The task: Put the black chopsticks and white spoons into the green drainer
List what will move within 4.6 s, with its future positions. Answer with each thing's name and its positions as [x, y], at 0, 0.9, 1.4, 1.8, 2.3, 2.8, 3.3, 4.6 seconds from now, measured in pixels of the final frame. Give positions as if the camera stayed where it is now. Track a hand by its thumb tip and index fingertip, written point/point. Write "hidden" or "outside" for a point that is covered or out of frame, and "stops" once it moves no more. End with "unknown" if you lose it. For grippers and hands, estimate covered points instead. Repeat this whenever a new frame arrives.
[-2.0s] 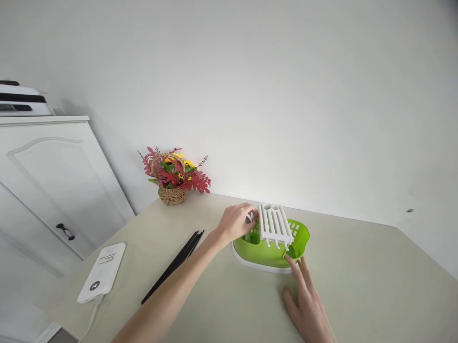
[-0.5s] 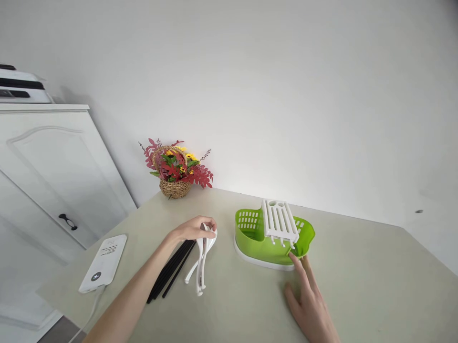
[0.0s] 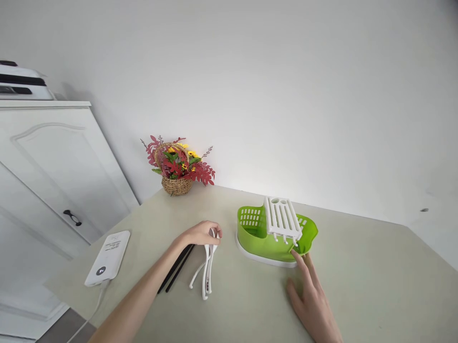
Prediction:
green drainer with white rack: [277, 233] [277, 233] [277, 233] [262, 220] [220, 198] stops
left hand: [218, 243]/[220, 240] [219, 231]/[218, 227] [319, 259]/[310, 228] [275, 223]/[283, 212] [222, 193]/[229, 185] [277, 251]/[280, 239] [315, 276]/[316, 265] [312, 270]/[317, 261]
right hand: [292, 278]/[292, 252] [292, 279]/[292, 252] [289, 277]/[295, 252] [295, 276]/[312, 252] [295, 275]/[305, 253] [294, 278]/[290, 260] [300, 276]/[298, 260] [300, 272]/[295, 258]

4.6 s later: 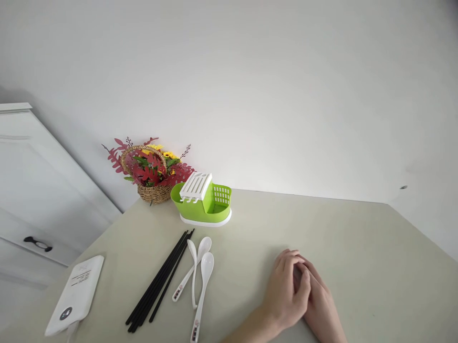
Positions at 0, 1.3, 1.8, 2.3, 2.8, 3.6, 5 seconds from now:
left hand: [306, 275]/[310, 265] [296, 270]/[299, 261] [296, 274]/[300, 263] [297, 280]/[301, 271] [188, 298]/[193, 286] [158, 308]/[144, 286] [155, 301]/[149, 285]
right hand: [294, 275]/[288, 260] [294, 278]/[285, 262] [295, 279]/[285, 265] [296, 283]/[285, 270] [292, 280]/[288, 278] stops

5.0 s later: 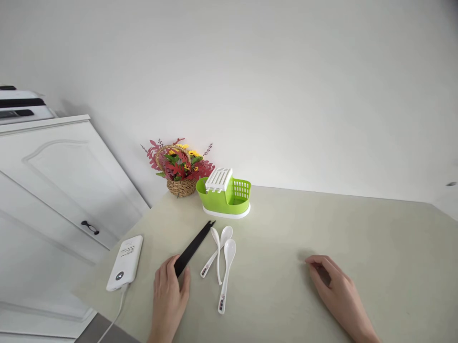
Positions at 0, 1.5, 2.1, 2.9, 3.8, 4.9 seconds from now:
bunch of white spoons: [222, 261] [222, 261] [222, 261] [222, 261] [222, 261] [230, 254]
bunch of black chopsticks: [189, 252] [192, 239] [192, 240] [279, 273] [282, 290] [282, 290]
left hand: [187, 269]/[181, 258] [180, 256]/[187, 247] [191, 251]/[191, 247] [271, 287]/[270, 281] [247, 276]/[239, 257] [225, 257]/[222, 263]

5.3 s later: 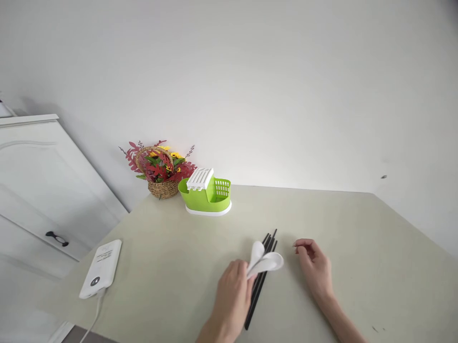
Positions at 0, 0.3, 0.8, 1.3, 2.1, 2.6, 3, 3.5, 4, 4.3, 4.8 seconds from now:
green drainer with white rack: [205, 194] [205, 194] [205, 194] [205, 194] [205, 194] [207, 192] [212, 194] [246, 195] [282, 202] stops
bunch of white spoons: [258, 264] [288, 269] [292, 271] [292, 275] [285, 284] stops
left hand: [249, 272]/[250, 278] [278, 281]/[281, 281] [280, 290]/[286, 277] [287, 292]/[288, 279] [214, 178]/[201, 161] [211, 180]/[209, 167] [217, 188]/[215, 168] [258, 189]/[251, 170] [302, 200]/[286, 173] [312, 198]/[292, 174] [254, 185]/[246, 170]
right hand: [299, 249]/[295, 246] [307, 243]/[307, 244] [298, 245]/[295, 243] [299, 247]/[296, 244] [308, 244]/[308, 241] [306, 244]/[308, 242] [306, 245]/[307, 243] [306, 245]/[307, 242] [306, 243]/[307, 241] [308, 243]/[308, 241] [316, 246]/[313, 246]

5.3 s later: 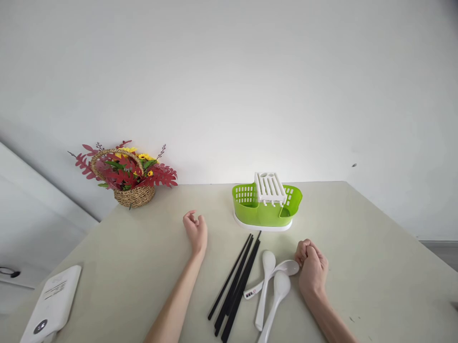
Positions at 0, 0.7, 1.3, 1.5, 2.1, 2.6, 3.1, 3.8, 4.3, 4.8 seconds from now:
pair of black chopsticks: hidden hidden hidden [227, 280] [228, 280] [228, 277] [217, 251] [210, 236] [210, 240] [215, 239]
left hand: [200, 217]/[195, 213] [208, 220]/[196, 228] [240, 243]/[228, 247] [245, 249]/[242, 247] [247, 248]/[244, 243] [245, 245]/[244, 243] [236, 238]/[238, 237] [230, 233]/[232, 234] [232, 232]/[232, 236] [239, 236]/[233, 238]
right hand: [301, 249]/[305, 258] [307, 246]/[314, 258] [303, 245]/[311, 256] [301, 244]/[306, 254] [298, 243]/[300, 252] [297, 243]/[299, 253] stops

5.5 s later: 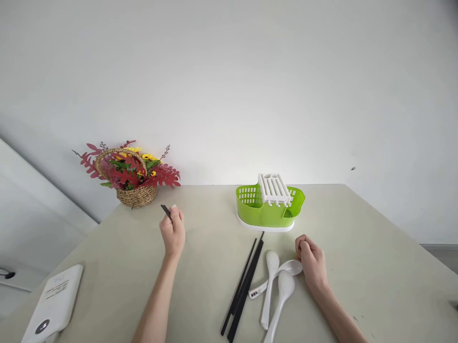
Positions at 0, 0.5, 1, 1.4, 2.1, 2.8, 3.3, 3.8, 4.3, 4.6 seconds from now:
pair of black chopsticks: [170, 217] [184, 212] [197, 208] [252, 224] [277, 238] [265, 233] [274, 234] [277, 213] [241, 162] [229, 161]
right hand: [298, 245]/[299, 252] [298, 246]/[299, 253] [300, 246]/[300, 252] [299, 251]/[298, 260] [294, 264]/[282, 283] [280, 254]/[285, 279] [295, 257]/[300, 282] [318, 249]/[304, 259] [327, 275]/[313, 256] [317, 266]/[305, 244]

